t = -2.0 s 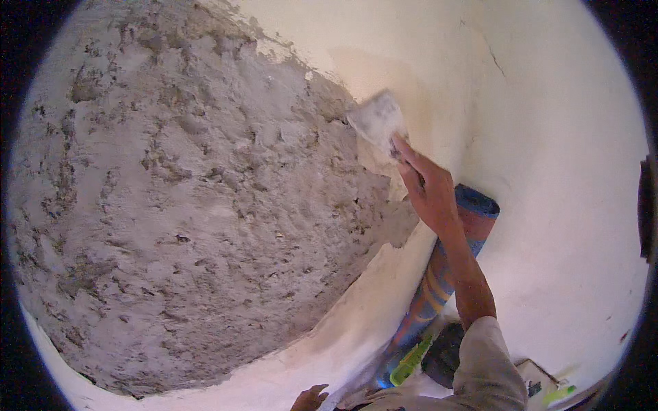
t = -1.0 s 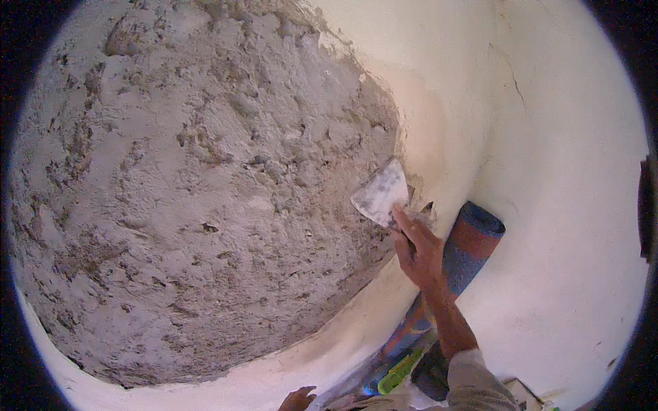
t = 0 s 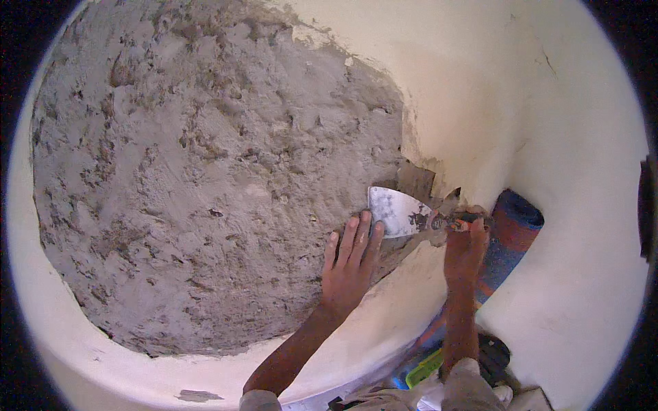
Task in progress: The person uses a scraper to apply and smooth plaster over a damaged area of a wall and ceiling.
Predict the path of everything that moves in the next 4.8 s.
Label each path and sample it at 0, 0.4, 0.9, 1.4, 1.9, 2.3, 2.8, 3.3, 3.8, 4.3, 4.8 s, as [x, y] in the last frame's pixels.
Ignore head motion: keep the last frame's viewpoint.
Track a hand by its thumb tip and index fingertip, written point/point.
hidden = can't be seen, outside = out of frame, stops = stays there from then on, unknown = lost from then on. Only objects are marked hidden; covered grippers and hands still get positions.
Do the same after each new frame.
metal scraper with dark handle: [416, 218] [451, 149] [451, 151] [407, 162] [430, 143] [437, 156] [428, 182] [413, 228] [402, 242] [394, 257] [386, 269]
left hand: [372, 255]/[376, 226] [258, 304]/[245, 278] [211, 302]/[196, 277] [215, 302]/[194, 278] [219, 303]/[197, 275] [221, 302]/[197, 277] unknown
right hand: [476, 220]/[470, 208] [526, 120]/[516, 132] [507, 102]/[502, 118] [454, 93]/[453, 114] [485, 79]/[484, 100] [486, 96]/[481, 113] [475, 126]/[473, 146] [468, 182]/[463, 201] [453, 200]/[449, 221] [470, 223]/[454, 236] [469, 243]/[452, 251]

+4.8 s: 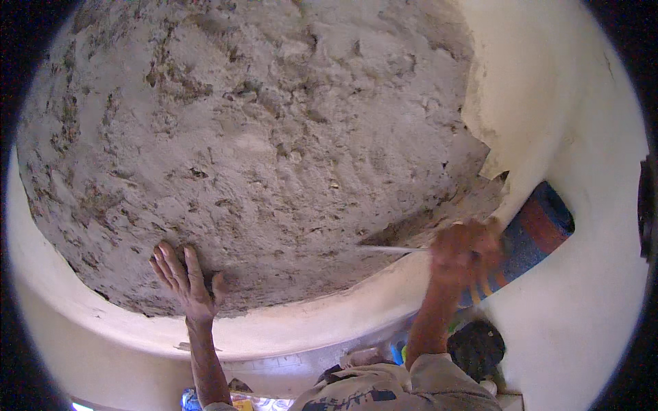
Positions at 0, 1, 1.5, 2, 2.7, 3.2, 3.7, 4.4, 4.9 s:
metal scraper with dark handle: [413, 250] [412, 246] [407, 173] [446, 131] [421, 174] [395, 153] [404, 152] [396, 152] [414, 162]
left hand: [218, 272]/[185, 245] [216, 274]/[180, 245] [224, 265]/[195, 239] [226, 264]/[199, 240] [279, 212]/[261, 162] [226, 300]/[204, 276] [199, 304]/[181, 280] [200, 289]/[176, 265] [199, 286]/[175, 263]
right hand: [513, 240]/[493, 246] [491, 224]/[476, 231] [505, 96]/[495, 124] [564, 45]/[558, 75] [575, 151]/[539, 162] [575, 124]/[536, 145] [576, 135]/[534, 151] [564, 132]/[524, 155] [595, 132]/[541, 146]

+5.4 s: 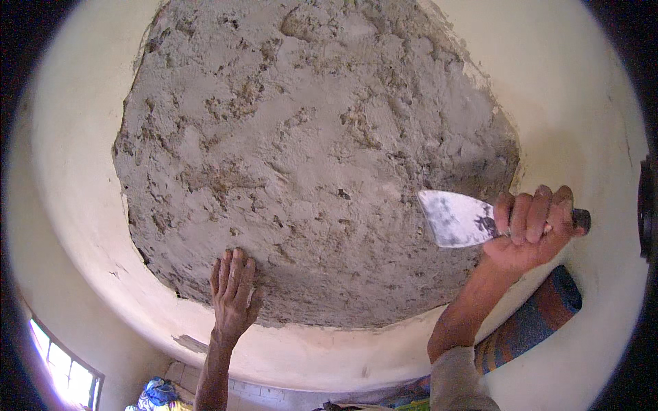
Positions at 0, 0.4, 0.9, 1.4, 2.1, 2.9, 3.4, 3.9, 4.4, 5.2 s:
metal scraper with dark handle: [483, 221] [480, 224] [480, 213] [447, 202] [451, 215] [449, 207] [454, 210] [471, 208] [466, 206] [477, 194]
right hand: [584, 218]/[556, 223] [574, 211]/[549, 226] [581, 203]/[552, 220] [537, 162]/[512, 185] [543, 191]/[519, 207] [540, 195]/[510, 209] [530, 189]/[511, 212] [540, 178]/[522, 199] [515, 179]/[500, 202] [567, 181]/[550, 200]

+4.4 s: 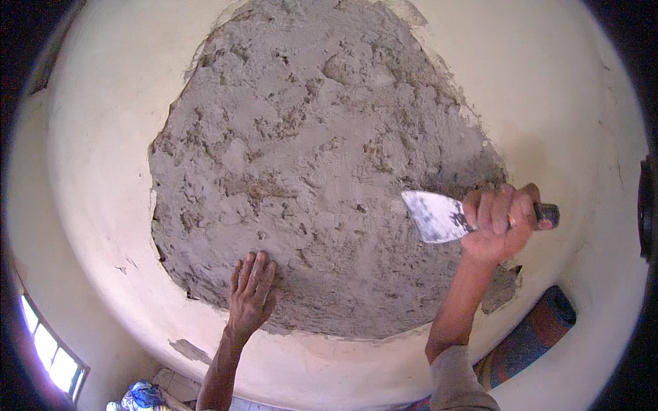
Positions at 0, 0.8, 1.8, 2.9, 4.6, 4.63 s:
metal scraper with dark handle: [459, 218] [468, 209] [468, 272] [465, 116] [454, 149] [456, 149]
left hand: [271, 289]/[270, 263] [272, 289]/[271, 264] [385, 231]/[384, 184] [338, 269]/[341, 246] [329, 279]/[334, 248] [329, 279]/[334, 247]
right hand: [498, 195]/[487, 215] [544, 194]/[530, 211] [523, 291]/[505, 293] [509, 51]/[511, 76] [497, 84]/[504, 112] [502, 84]/[508, 112]

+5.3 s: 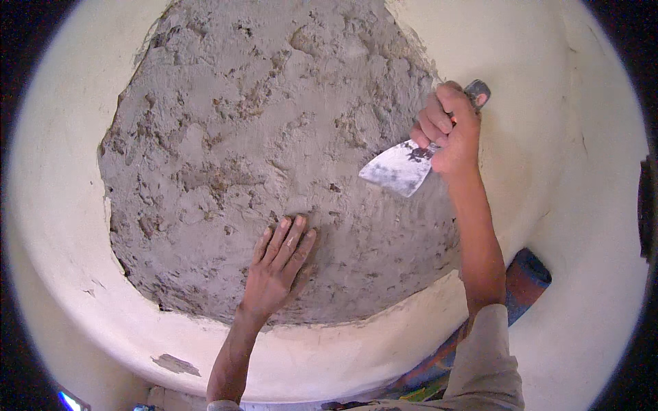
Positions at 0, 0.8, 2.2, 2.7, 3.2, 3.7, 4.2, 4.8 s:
metal scraper with dark handle: [415, 157] [426, 171] [409, 282] [467, 204] [454, 195] [460, 239] [459, 217] [454, 192]
left hand: [311, 269]/[315, 234] [310, 267]/[313, 234] [386, 282]/[399, 274] [306, 275]/[315, 260] [261, 276]/[265, 266] [259, 275]/[260, 262] [258, 281]/[259, 264] [259, 281]/[261, 264]
right hand: [465, 80]/[472, 109] [472, 105]/[476, 126] [427, 329]/[421, 304] [475, 243]/[480, 223] [470, 236]/[474, 214] [468, 270]/[473, 252] [468, 248]/[473, 229] [462, 234]/[467, 214]

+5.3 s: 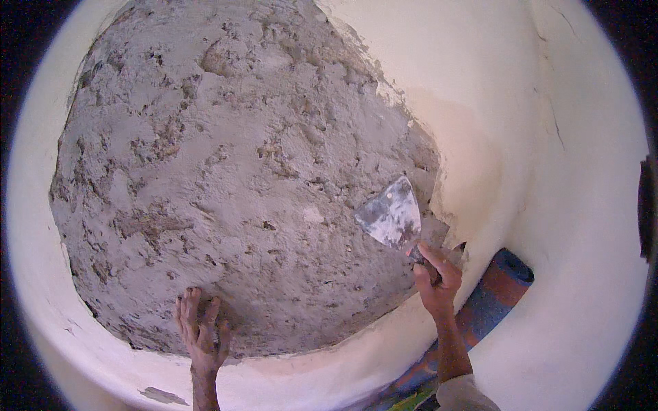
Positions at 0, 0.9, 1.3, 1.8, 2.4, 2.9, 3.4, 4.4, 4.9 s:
metal scraper with dark handle: [401, 228] [451, 214] [445, 196] [410, 146] [418, 142] [387, 146] [413, 98] [384, 52] [374, 62]
left hand: [219, 320]/[214, 301] [213, 317]/[205, 300] [214, 321]/[205, 302] [216, 323]/[210, 302] [191, 339]/[178, 315] [201, 317]/[186, 289] [225, 285]/[216, 247] [203, 277]/[178, 193] [204, 264]/[169, 184]
right hand: [417, 262]/[420, 243] [494, 228]/[495, 219] [488, 215]/[492, 208] [473, 177]/[477, 172] [467, 167]/[471, 165] [446, 182]/[457, 180] [494, 52]/[485, 59] outside/[448, 1] outside

